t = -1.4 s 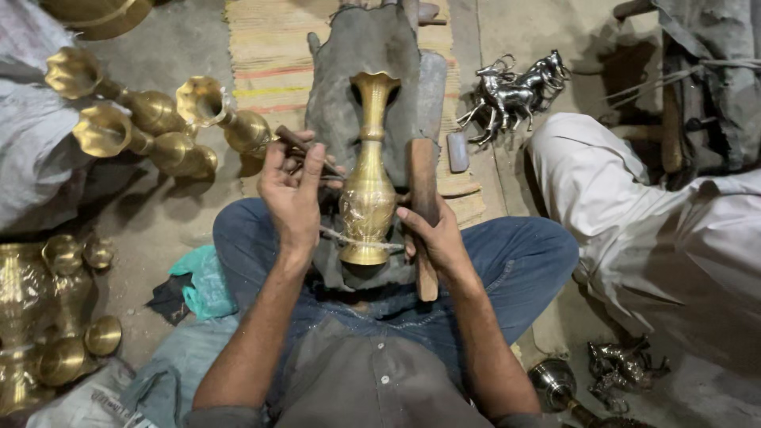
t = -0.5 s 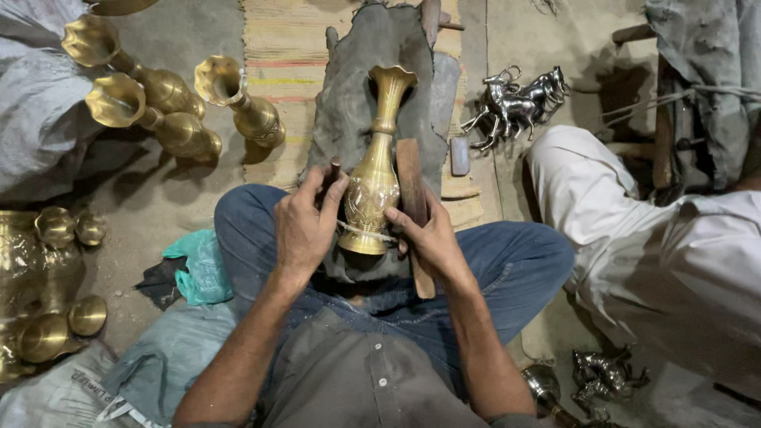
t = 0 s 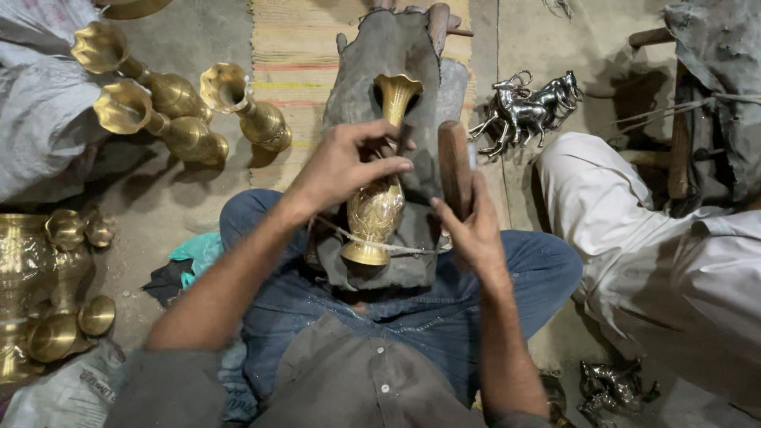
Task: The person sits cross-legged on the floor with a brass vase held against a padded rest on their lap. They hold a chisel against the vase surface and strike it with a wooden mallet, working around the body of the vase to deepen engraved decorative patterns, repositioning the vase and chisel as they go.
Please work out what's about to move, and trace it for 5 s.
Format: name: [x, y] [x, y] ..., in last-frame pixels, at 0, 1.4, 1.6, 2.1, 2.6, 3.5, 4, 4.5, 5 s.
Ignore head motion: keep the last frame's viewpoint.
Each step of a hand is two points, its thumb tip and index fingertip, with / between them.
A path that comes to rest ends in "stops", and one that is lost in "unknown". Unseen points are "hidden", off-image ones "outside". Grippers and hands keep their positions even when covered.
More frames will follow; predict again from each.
small metal chisel: [394, 145] [430, 176] [429, 175] [424, 173] [420, 171] [406, 164] [407, 161] [398, 162] [378, 154]
wooden bar mallet: [457, 184] [491, 187] [488, 186] [507, 185] [521, 166] [515, 150] [485, 170] [510, 144] [490, 124]
left hand: [404, 167]/[405, 145] [423, 195]/[436, 173] [421, 196]/[433, 176] [415, 192]/[433, 169] [413, 191]/[428, 166] [400, 182]/[412, 164] [398, 184]/[410, 166] [388, 180]/[402, 159] [377, 173]/[386, 148]
right hand: [435, 202]/[460, 171] [487, 187]/[500, 173] [484, 186]/[497, 177] [483, 180]/[496, 179] [489, 191]/[492, 179] [478, 170]/[497, 148] [487, 176]/[494, 155] [477, 166]/[491, 149] [465, 159]/[472, 145]

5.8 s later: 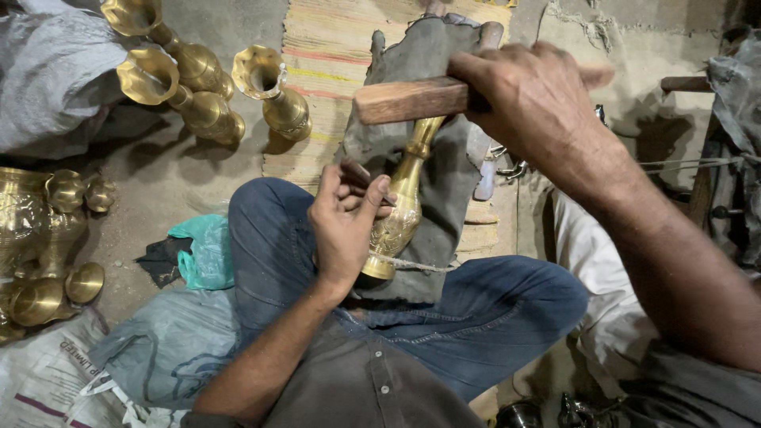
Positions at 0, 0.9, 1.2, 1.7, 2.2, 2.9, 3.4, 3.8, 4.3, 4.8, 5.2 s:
small metal chisel: [366, 183] [365, 196] [368, 195] [371, 187] [373, 184] [386, 180] [419, 172] [422, 172] [428, 169] [434, 174] [442, 179]
wooden bar mallet: [482, 92] [477, 106] [482, 101] [447, 112] [493, 116] [510, 129] [503, 131] [502, 160] [505, 150] [511, 143] [519, 150]
left hand: [383, 180]/[368, 180] [386, 192]/[368, 184] [388, 193]/[374, 186] [396, 191]/[384, 187] [397, 189]/[384, 172] [414, 189]/[401, 166] [428, 192]/[412, 178] [432, 191]/[420, 168] [434, 192]/[428, 162] [439, 198]/[435, 168] [443, 204]/[440, 167]
right hand: [462, 104]/[469, 81] [440, 117]/[425, 97] [449, 122]/[427, 96] [452, 120]/[451, 95] [467, 115]/[462, 94] [486, 130]/[490, 111] [493, 150]/[506, 122] [497, 165]/[503, 142] [488, 173]/[499, 142] [495, 178]/[499, 156] [498, 183]/[512, 148]

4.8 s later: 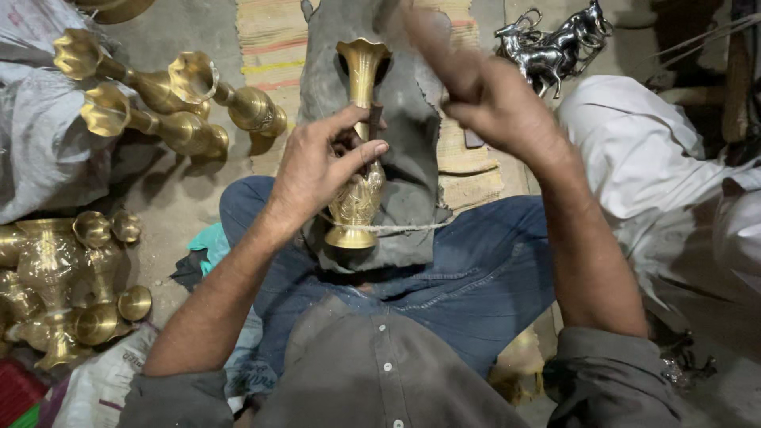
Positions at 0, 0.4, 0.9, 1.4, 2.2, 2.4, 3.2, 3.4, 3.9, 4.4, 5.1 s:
small metal chisel: [373, 126] [380, 128] [380, 133] [382, 142] [384, 162] [381, 163] [372, 168] [384, 160] [375, 166] [374, 167] [386, 171]
wooden bar mallet: [458, 69] [464, 74] [462, 114] [468, 120] [488, 95] [483, 121] [478, 143] [477, 126] [483, 144] [489, 145] [475, 143]
left hand: [383, 149]/[374, 119] [386, 155]/[378, 116] [387, 157]/[373, 120] [386, 164]/[374, 137] [388, 182]/[386, 147] [381, 181]/[379, 148] [384, 182]/[374, 158] [386, 184]/[382, 149] [383, 182]/[375, 148] [385, 182]/[375, 153] [389, 190]/[387, 158]
right hand: [451, 113]/[450, 87] [453, 117]/[456, 74] [464, 129]/[465, 101] [473, 131]/[472, 105] [475, 137]/[485, 110] [464, 134]/[488, 119] [471, 153]/[480, 130] [481, 152]/[483, 122] [482, 149]/[485, 127] [487, 151]/[487, 130] [476, 153]/[487, 125]

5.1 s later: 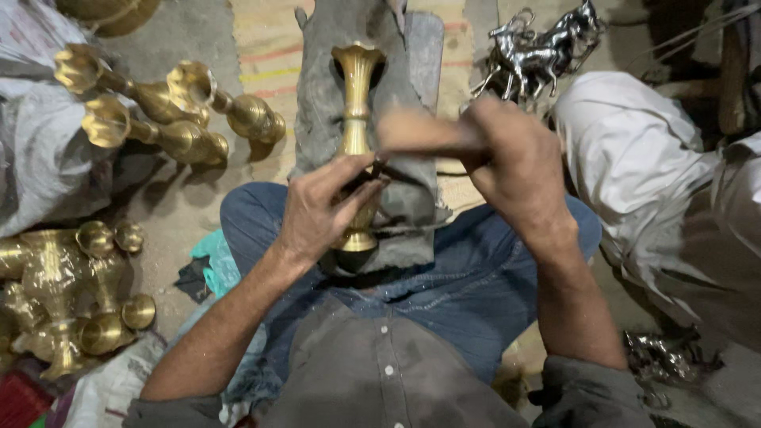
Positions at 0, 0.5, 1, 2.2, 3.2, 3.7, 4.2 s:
small metal chisel: [375, 169] [376, 171] [333, 149] [375, 173] [383, 169] [380, 172] [375, 176]
wooden bar mallet: [461, 138] [477, 127] [482, 136] [455, 171] [510, 159] [486, 192] [465, 183]
left hand: [378, 187]/[375, 156] [380, 189]/[375, 159] [356, 161]/[346, 135] [369, 194]/[378, 160] [378, 191]/[385, 159] [375, 197]/[383, 163] [370, 201]/[382, 167]
right hand: [463, 148]/[472, 119] [474, 157]/[475, 124] [450, 167]/[474, 134] [457, 199]/[467, 156] [478, 200]/[474, 183] [469, 194]/[484, 178] [476, 194]/[484, 180]

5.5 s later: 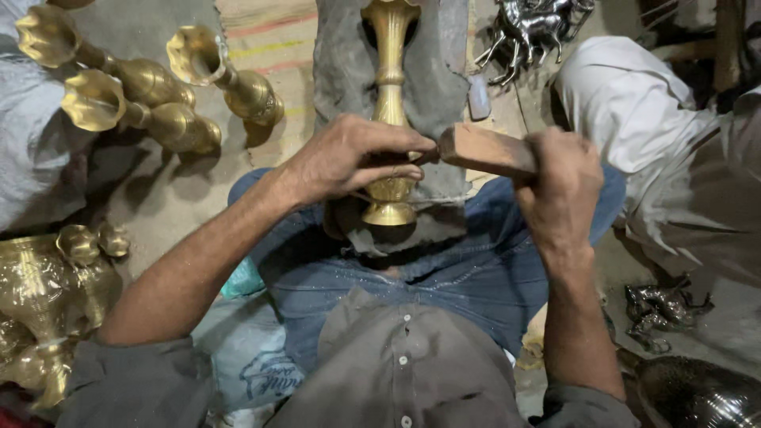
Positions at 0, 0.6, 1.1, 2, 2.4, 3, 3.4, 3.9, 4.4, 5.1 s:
small metal chisel: [421, 158] [416, 167] [410, 172] [397, 175] [379, 152] [327, 113] [342, 125] [338, 131] [400, 144] [415, 149]
wooden bar mallet: [511, 156] [554, 154] [523, 175] [495, 161] [462, 154] [414, 143] [429, 143] [444, 152] [474, 146] [525, 120]
left hand: [415, 179]/[431, 150] [408, 185]/[433, 158] [402, 186]/[433, 167] [380, 192]/[407, 169] [374, 168]/[384, 146] [340, 127]/[337, 126] [357, 134]/[342, 120] [356, 139]/[340, 129] [406, 169]/[397, 134] [415, 171]/[414, 139]
right hand: [525, 153]/[535, 147] [522, 151]/[528, 148] [510, 140]/[530, 144] [496, 152]/[505, 136] [467, 164]/[474, 128] [389, 173]/[420, 131] [406, 174]/[415, 134] [421, 165]/[438, 130] [469, 178]/[485, 134] [515, 147]/[531, 120]

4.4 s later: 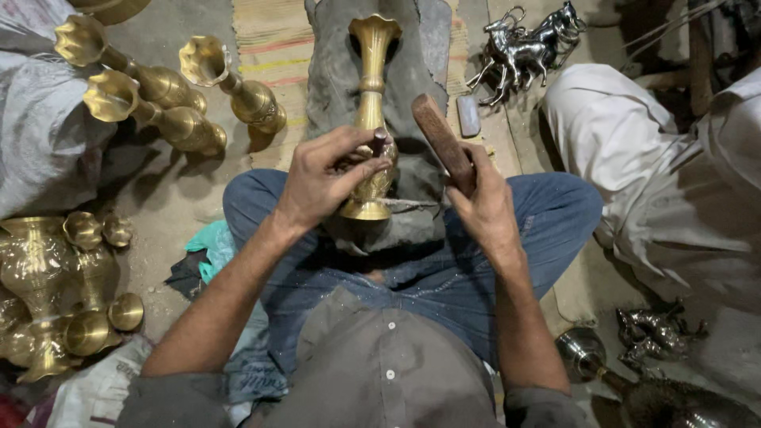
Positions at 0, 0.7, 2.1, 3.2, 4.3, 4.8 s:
small metal chisel: [377, 144] [390, 149] [387, 155] [392, 162] [378, 170] [371, 174]
wooden bar mallet: [452, 155] [492, 128] [471, 153] [493, 160] [470, 166] [462, 166]
left hand: [382, 167]/[375, 135] [389, 169]/[390, 140] [389, 177]/[398, 150] [389, 182]/[400, 155] [379, 185]/[387, 161] [365, 188]/[378, 164]
right hand: [448, 184]/[462, 144] [484, 152]/[497, 128] [480, 163]/[494, 141] [482, 157]/[500, 154] [477, 170]/[480, 153] [475, 172]/[474, 147]

